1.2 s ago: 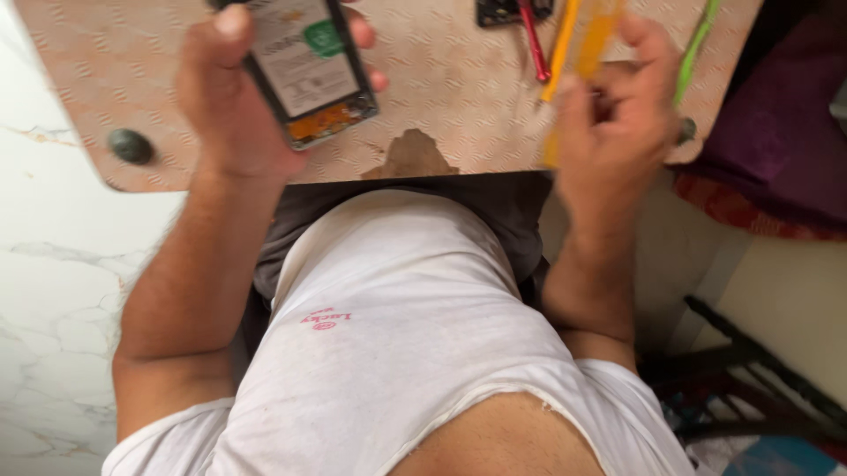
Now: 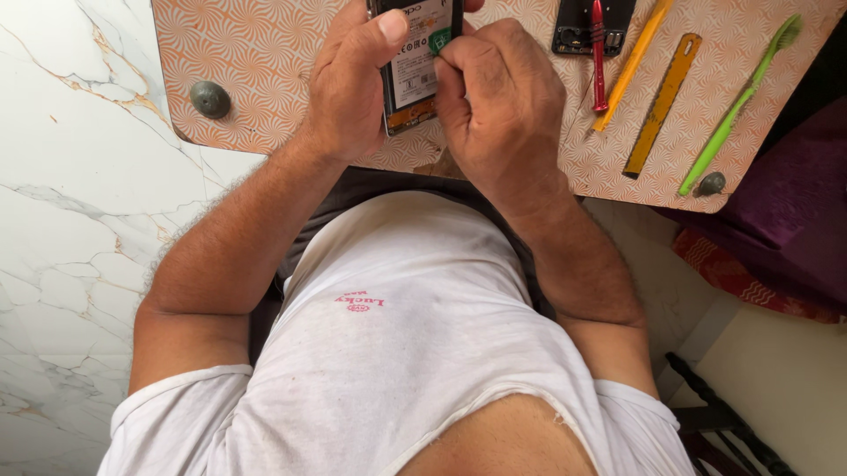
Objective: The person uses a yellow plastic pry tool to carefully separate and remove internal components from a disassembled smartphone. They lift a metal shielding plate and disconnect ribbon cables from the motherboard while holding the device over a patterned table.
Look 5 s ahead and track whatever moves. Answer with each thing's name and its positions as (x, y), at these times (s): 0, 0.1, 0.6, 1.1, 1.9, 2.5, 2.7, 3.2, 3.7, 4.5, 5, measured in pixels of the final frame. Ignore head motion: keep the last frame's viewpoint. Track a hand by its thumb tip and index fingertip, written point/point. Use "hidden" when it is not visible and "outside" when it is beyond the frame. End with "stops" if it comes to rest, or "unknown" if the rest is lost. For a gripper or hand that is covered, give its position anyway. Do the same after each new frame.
opened smartphone body: (421, 46) (422, 49) (416, 47) (419, 51) (428, 47) (428, 52) (429, 53) (434, 58) (438, 54) (421, 76) (401, 73)
Oppo battery with green tab: (418, 49) (420, 52) (417, 50) (421, 54) (430, 57) (432, 61) (434, 67) (439, 85) (439, 85) (428, 67) (407, 61)
left hand: (390, 28)/(447, 5) (391, 30)/(451, 6) (387, 21)/(445, 4) (384, 25)/(448, 4) (388, 12)/(441, 12) (375, 14)/(438, 8) (382, 13)/(437, 6) (381, 24)/(446, 24) (378, 10)/(448, 14) outside/(451, 57) outside/(426, 64)
right hand: (437, 60)/(452, 58) (441, 59)/(453, 60) (443, 69)/(453, 65) (428, 60)/(444, 55) (451, 64)/(455, 55) (445, 70)/(490, 23) (447, 69)/(489, 22) (459, 98)/(485, 56) (464, 84)/(480, 49) (523, 44)/(497, 71) (481, 22)/(500, 41)

